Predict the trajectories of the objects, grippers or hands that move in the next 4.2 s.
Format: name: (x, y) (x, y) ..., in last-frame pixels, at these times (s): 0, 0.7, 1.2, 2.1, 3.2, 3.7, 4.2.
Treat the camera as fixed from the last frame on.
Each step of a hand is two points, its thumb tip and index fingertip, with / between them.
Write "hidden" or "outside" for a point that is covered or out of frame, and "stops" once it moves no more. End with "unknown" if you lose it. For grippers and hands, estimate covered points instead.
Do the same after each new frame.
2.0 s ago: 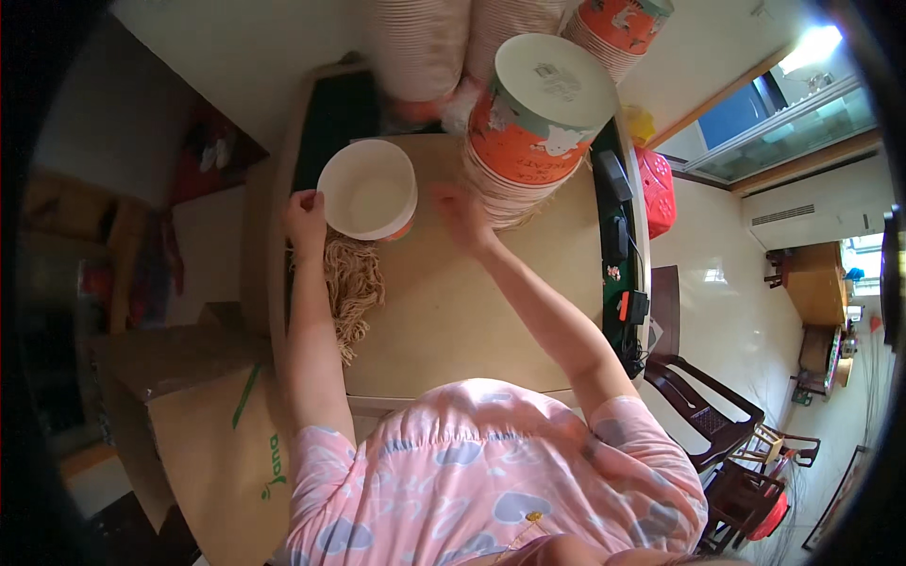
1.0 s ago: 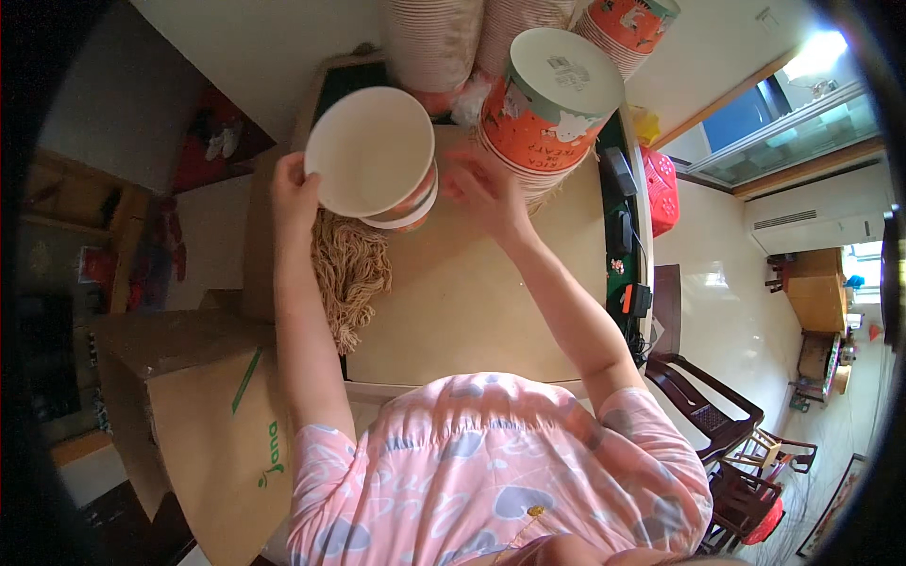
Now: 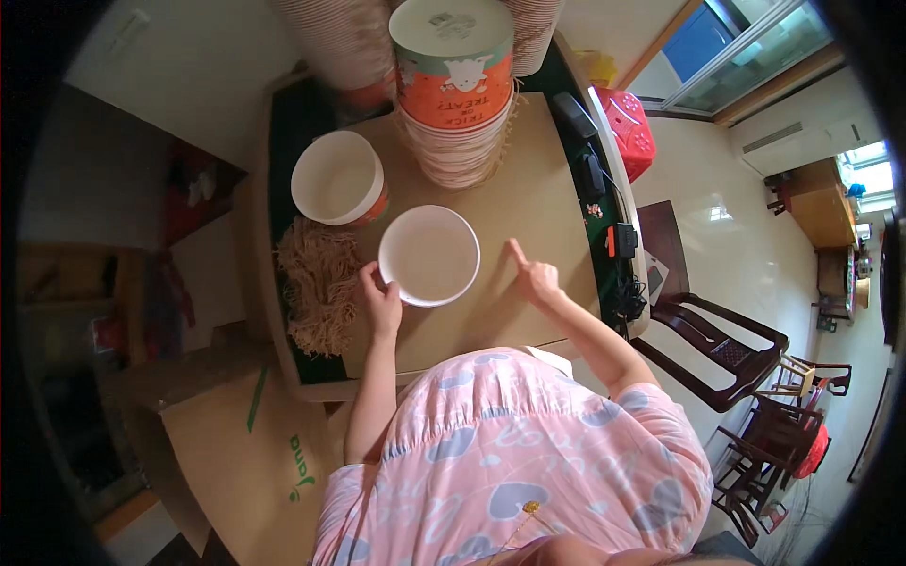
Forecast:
orange and white paper bucket: (429, 256) (456, 256) (456, 256) (456, 256) (456, 256) (456, 248) (433, 277)
piece of tan twine: hidden hidden hidden hidden (450, 332) (458, 306) (471, 294)
left hand: (391, 283)/(378, 263) (371, 293)/(360, 281) (353, 300)/(352, 296) (351, 253)/(346, 254) (400, 345)/(400, 337) (431, 291)/(431, 290) (442, 292)/(441, 283)
right hand: (527, 275)/(516, 239) (562, 266)/(555, 229) (577, 260)/(590, 230) (554, 277)/(558, 250) (516, 281)/(501, 295) (486, 318)/(479, 319) (475, 294)/(473, 292)

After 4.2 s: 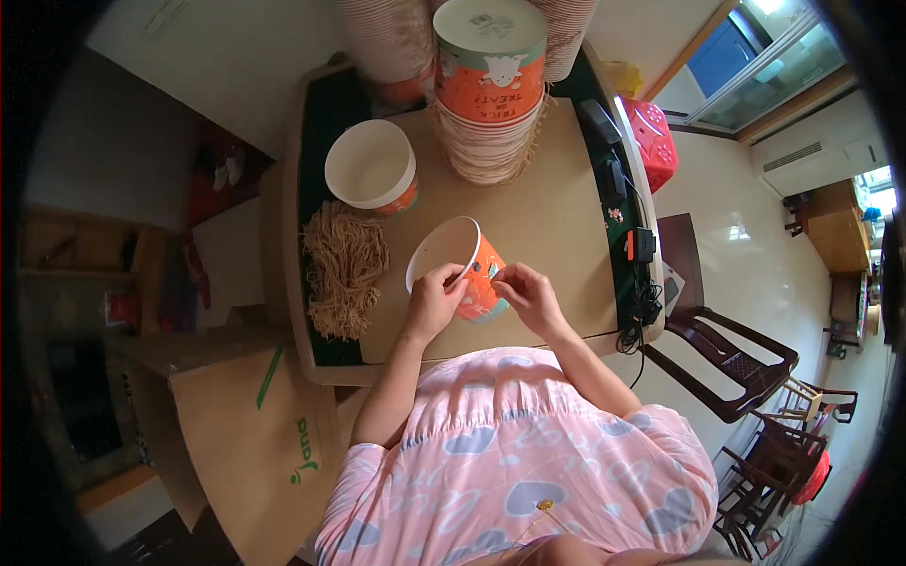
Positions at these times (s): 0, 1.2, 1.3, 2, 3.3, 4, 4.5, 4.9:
piece of tan twine: (494, 284) (483, 279) (485, 278) (488, 278) (499, 306) (501, 297) (503, 302) (493, 311)
left hand: (466, 281)/(466, 272) (473, 286)/(475, 278) (472, 285)/(474, 275) (465, 279)/(465, 263) (485, 266)/(489, 270) (496, 254)/(502, 260) (498, 257)/(500, 256) (495, 262)/(496, 260)
right hand: (498, 284)/(496, 283) (485, 289)/(487, 278) (486, 285)/(489, 277) (484, 278)/(484, 273) (501, 270)/(493, 248) (504, 266)/(502, 259) (508, 254)/(507, 249) (504, 262)/(500, 257)

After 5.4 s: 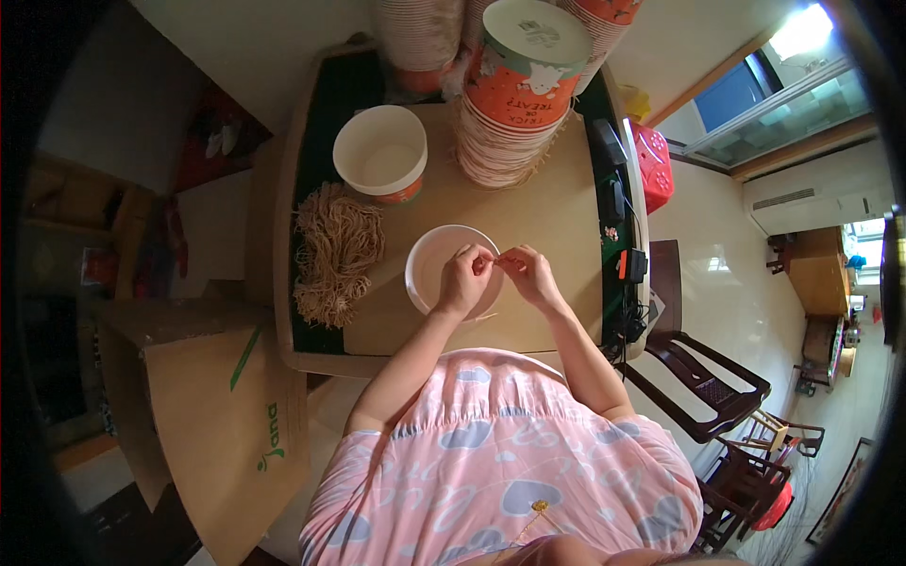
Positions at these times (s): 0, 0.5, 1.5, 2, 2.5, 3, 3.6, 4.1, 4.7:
orange and white paper bucket: (454, 272) (456, 272) (451, 278) (454, 281) (457, 283) (457, 284) (458, 286) (459, 288) (524, 257)
piece of tan twine: (484, 316) (485, 313) (485, 272) (485, 269) (491, 270) (487, 272) (502, 279) (522, 306) (477, 253)
left hand: (491, 262)/(489, 258) (491, 262)/(488, 262) (482, 259)/(483, 260) (479, 262)/(479, 263) (485, 265)/(489, 265) (480, 262)/(482, 265) (496, 289)/(498, 297) (529, 331)/(530, 340) (465, 279)/(480, 270)
right hand: (502, 264)/(500, 261) (501, 266)/(499, 260) (496, 270)/(495, 264) (495, 271)/(496, 266) (495, 272)/(493, 266) (493, 272)/(495, 268) (510, 274)/(513, 268) (510, 287)/(515, 282) (516, 206)/(514, 198)

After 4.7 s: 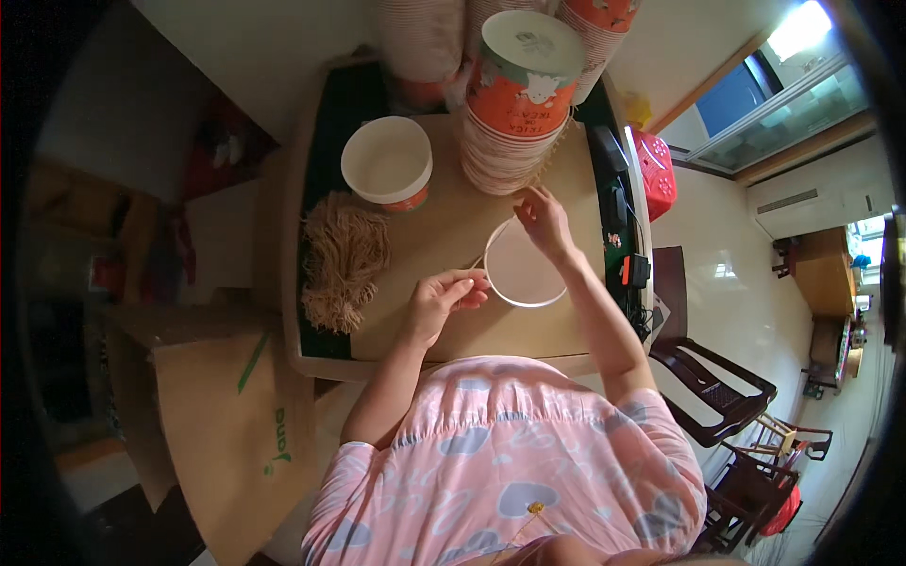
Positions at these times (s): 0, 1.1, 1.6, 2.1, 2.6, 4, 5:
orange and white paper bucket: (527, 262) (500, 254) (467, 249) (459, 235) (463, 256) (476, 259) (474, 258)
piece of tan twine: (481, 259) (478, 256) (453, 245) (447, 227) (450, 253) (466, 263) (452, 255)
left hand: (468, 283)/(484, 275) (494, 305)/(494, 302) (501, 281)/(504, 260) (475, 265)/(486, 253) (498, 278)/(503, 272) (515, 276)/(507, 262) (503, 268)/(511, 271)
right hand: (519, 212)/(517, 204) (601, 271)/(598, 259) (517, 285)/(515, 286) (495, 272)/(488, 269) (507, 280)/(505, 278) (521, 265)/(517, 261) (517, 278)/(513, 270)

